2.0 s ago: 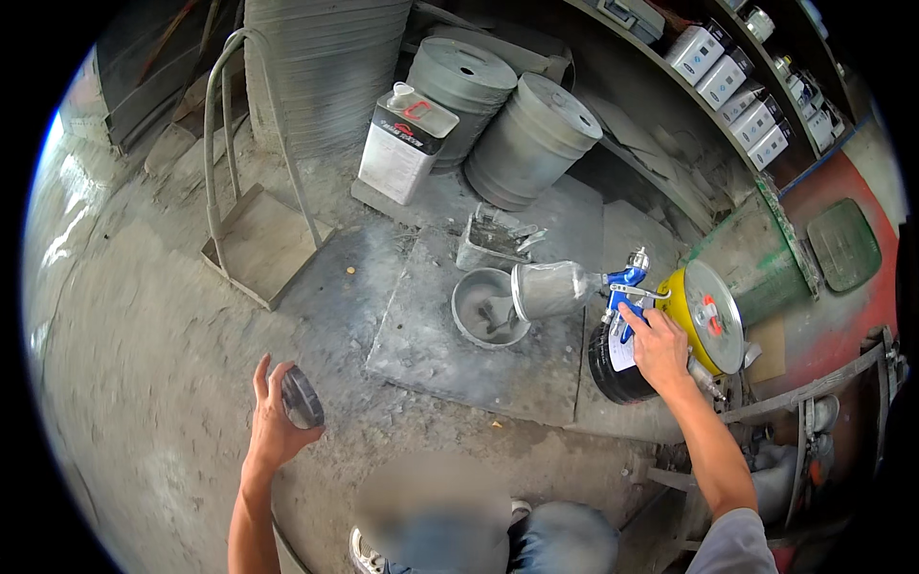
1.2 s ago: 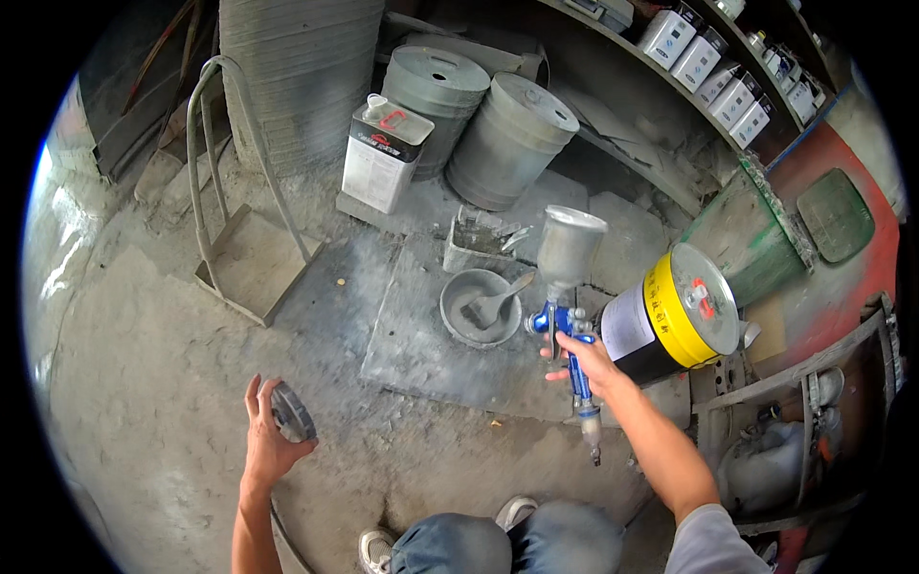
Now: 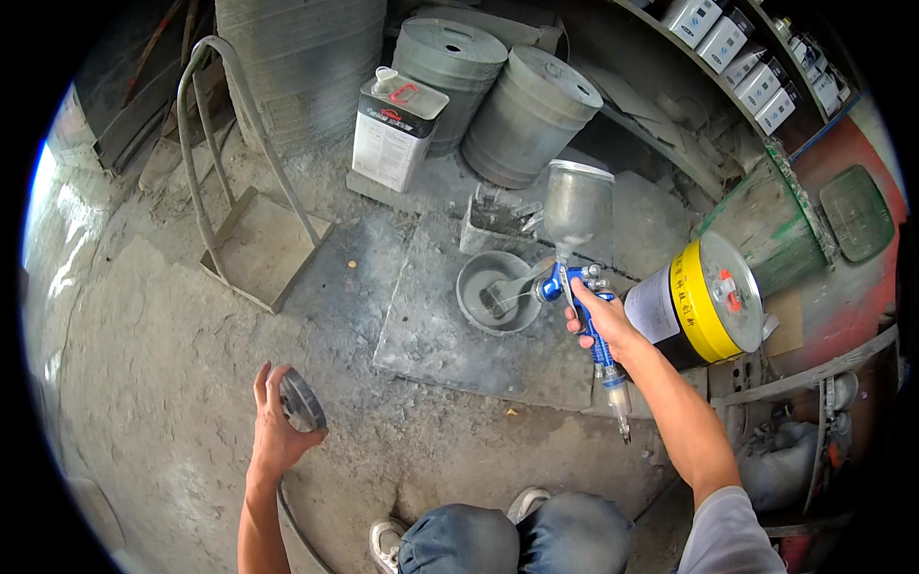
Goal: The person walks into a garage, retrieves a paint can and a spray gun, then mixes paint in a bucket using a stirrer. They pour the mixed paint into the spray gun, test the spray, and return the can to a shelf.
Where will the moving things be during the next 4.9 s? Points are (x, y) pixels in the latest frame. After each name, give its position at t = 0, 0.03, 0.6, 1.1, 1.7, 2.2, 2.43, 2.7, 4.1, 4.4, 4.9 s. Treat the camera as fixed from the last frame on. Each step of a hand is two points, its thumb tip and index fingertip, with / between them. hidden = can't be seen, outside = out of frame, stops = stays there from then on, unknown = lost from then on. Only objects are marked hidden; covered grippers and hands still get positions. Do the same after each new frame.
blue spray gun with metal cup: (569, 267) (568, 267) (548, 270) (677, 112) hidden hidden hidden hidden hidden hidden hidden
round grey plastic spray cup lid: (300, 400) (300, 400) (250, 394) hidden hidden hidden hidden hidden hidden hidden hidden
left hand: (322, 434)/(288, 368) (322, 433)/(287, 367) (266, 415)/(223, 356) (65, 381)/(56, 304) unknown
right hand: (574, 280)/(570, 300) (572, 281)/(569, 300) (533, 298)/(533, 315) (596, 168)/(590, 219) unknown

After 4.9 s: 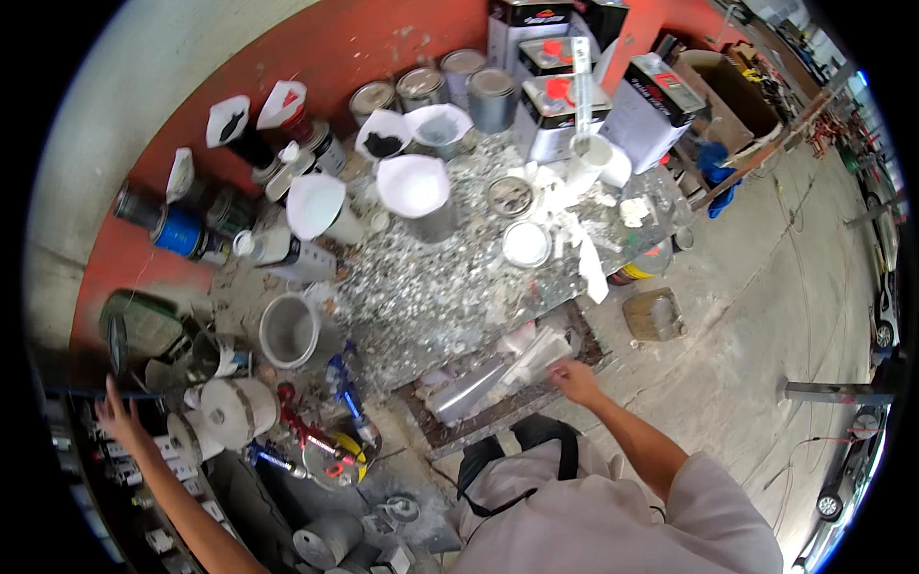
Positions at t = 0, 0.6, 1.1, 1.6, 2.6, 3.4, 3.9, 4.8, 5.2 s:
perforated metal stirring stick: (582, 92) (582, 92) (582, 92) (572, 98) (406, 515) (176, 443) (323, 542) (416, 508) (440, 467)
white plastic mixing cup: (587, 162) (587, 162) (587, 162) (575, 172) (419, 500) (185, 473) hidden hidden hidden
left hand: (108, 392)/(97, 400) (432, 436)/(427, 431) (471, 389)/(466, 377) (590, 195)/(558, 172) (432, 517)/(389, 523) outside (447, 560)/(447, 553) (425, 499)/(427, 487) (465, 472)/(468, 465)
right hand: (549, 376)/(547, 370) (573, 366)/(571, 363) (644, 211)/(641, 214) (563, 97)/(570, 85) (414, 474)/(408, 472) (189, 427)/(188, 421) (330, 518)/(327, 515) (425, 500)/(426, 499) (430, 442)/(423, 444)

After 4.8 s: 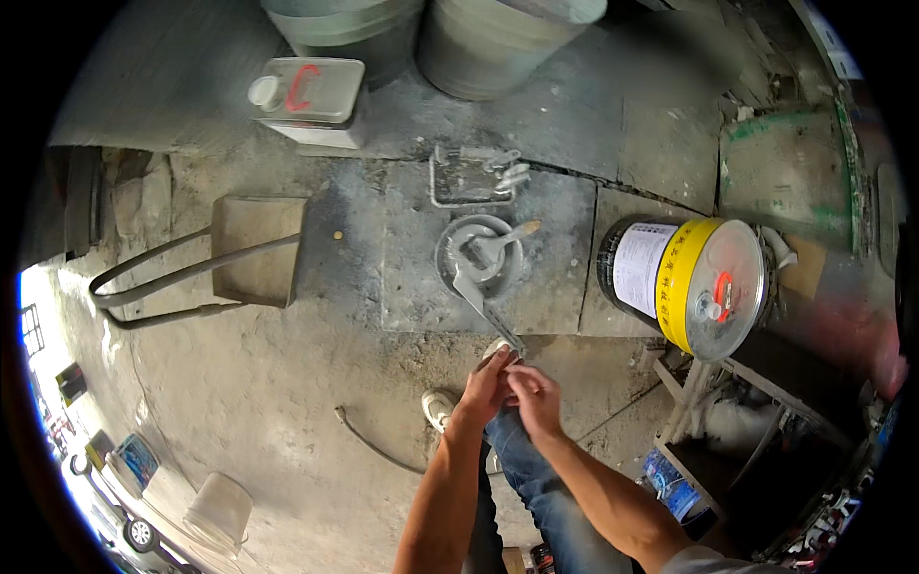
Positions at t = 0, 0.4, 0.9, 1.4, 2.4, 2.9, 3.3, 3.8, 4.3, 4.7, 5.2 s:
perforated metal stirring stick: (488, 313) (503, 348) (480, 351) (482, 354) (454, 325) (441, 319) (433, 319) (448, 310) (447, 316) (450, 315) (446, 306)
paint brush: (492, 245) (492, 245) (492, 245) (492, 245) (496, 250) (468, 300) (464, 302) (485, 268) (487, 269) (482, 271) (479, 285)
left hand: (503, 350)/(516, 356) (541, 479)/(540, 475) (508, 497)/(507, 487) (502, 491)/(501, 482) (442, 384)/(446, 384) (430, 360)/(431, 370) (418, 359)/(418, 368) (419, 357)/(417, 361) (433, 371)/(428, 366) (429, 367)/(422, 363) (415, 379)/(416, 353)
right hand: (518, 375)/(514, 368) (558, 368)/(561, 353) (514, 373)/(520, 362) (514, 376)/(518, 369) (537, 254)/(523, 235) (489, 314)/(494, 314) (476, 318)/(485, 320) (490, 289)/(499, 292) (502, 281)/(502, 272) (485, 291)/(488, 292) (497, 287)/(503, 297)

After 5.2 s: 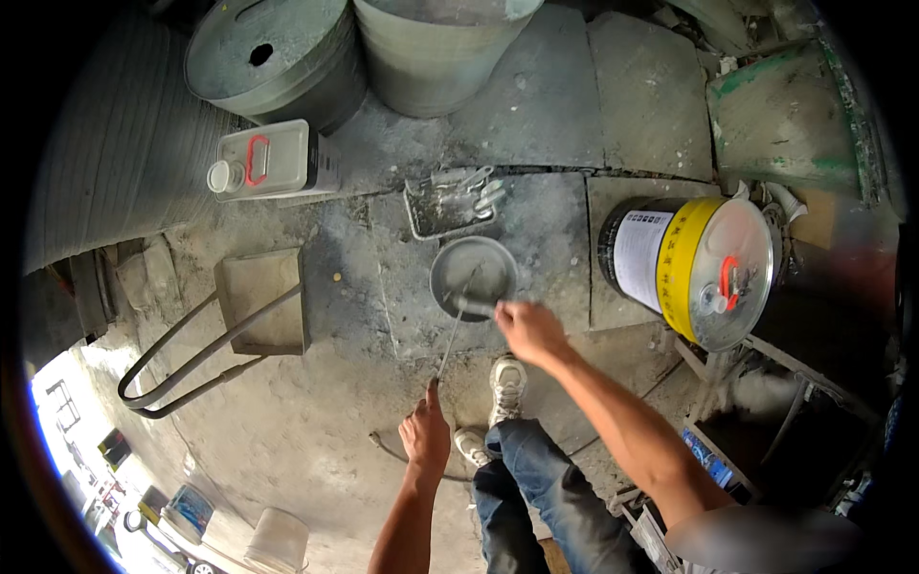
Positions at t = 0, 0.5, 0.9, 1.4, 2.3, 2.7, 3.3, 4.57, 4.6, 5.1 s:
perforated metal stirring stick: (454, 330) (456, 322) (454, 328) (458, 320) (396, 384) hidden hidden hidden hidden hidden
paint brush: (480, 309) (476, 323) (477, 312) (474, 333) (497, 311) (614, 418) hidden hidden hidden hidden
left hand: (434, 406)/(431, 381) (450, 388)/(434, 364) (438, 399)/(433, 368) (450, 382)/(433, 363) (391, 459)/(368, 440) (481, 535)/(447, 498) outside unknown
right hand: (497, 308)/(506, 315) (494, 337)/(497, 324) (491, 330)/(494, 321) (491, 349)/(494, 337) (490, 362)/(501, 353) outside outside outside outside outside

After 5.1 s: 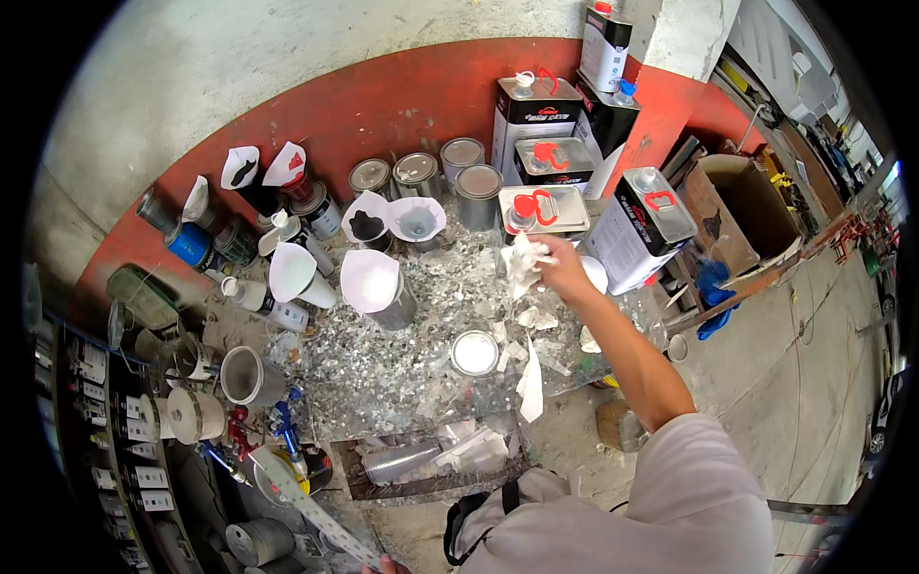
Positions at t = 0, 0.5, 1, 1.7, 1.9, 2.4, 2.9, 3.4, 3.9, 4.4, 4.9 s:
perforated metal stirring stick: (316, 512) (386, 388) (399, 399) (412, 415) (424, 409) (445, 434) (431, 385) (448, 427) (466, 431) (452, 435) (414, 475)
crumpled white rag: (524, 264) (429, 443) (415, 478) (414, 434) (420, 428) (451, 297) (421, 452) (433, 359) (477, 336) (492, 298) (497, 320)
left hand: (385, 555)/(390, 566) (422, 466)/(428, 473) (436, 477)/(440, 483) (437, 490)/(441, 500) (444, 488)/(449, 500) (449, 512)/(457, 520) (439, 474)/(424, 467) (448, 494)/(426, 485) (454, 507)/(432, 496) (443, 511)/(423, 499) (430, 537)/(411, 533)
right hand: (519, 257)/(516, 248) (422, 436)/(407, 430) (419, 476)/(417, 469) (413, 432)/(407, 421) (416, 425)/(412, 416) (460, 313)/(453, 315) (425, 453)/(425, 452) (455, 366)/(446, 366) (480, 339)/(472, 344) (496, 305)/(500, 300) (460, 428)/(456, 419)

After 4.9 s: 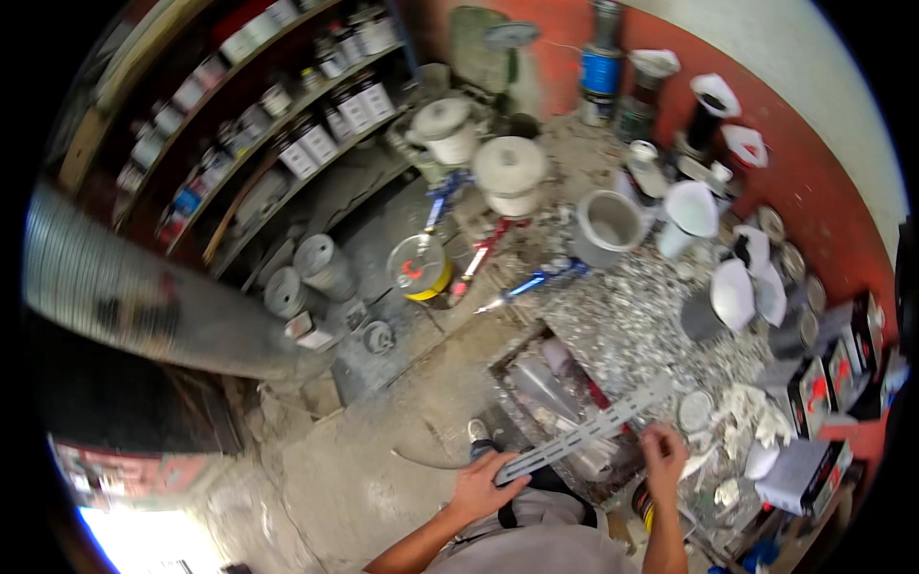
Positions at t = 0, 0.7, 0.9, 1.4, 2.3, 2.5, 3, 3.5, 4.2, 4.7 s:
perforated metal stirring stick: (586, 430) (409, 325) (395, 280) (370, 189) (361, 121) (344, 110) (334, 84) (342, 34) (364, 35) (373, 33)
left hand: (524, 476)/(515, 456) (424, 432)/(419, 415) (403, 389)/(405, 377) (335, 248)/(339, 247) (299, 175)/(302, 184) (273, 168)/(273, 180) (253, 149)/(255, 158) (230, 104)/(229, 103) (266, 11)/(261, 5) (281, 11)/(269, 9)
right hand: (646, 442)/(650, 433) (404, 384)/(410, 384) (395, 326)/(404, 327) (366, 210)/(369, 209) (350, 144)/(353, 147) (339, 124)/(337, 131) (319, 105)/(322, 113) (329, 60)/(331, 65) (351, 52)/(357, 59) (361, 50)/(364, 59)

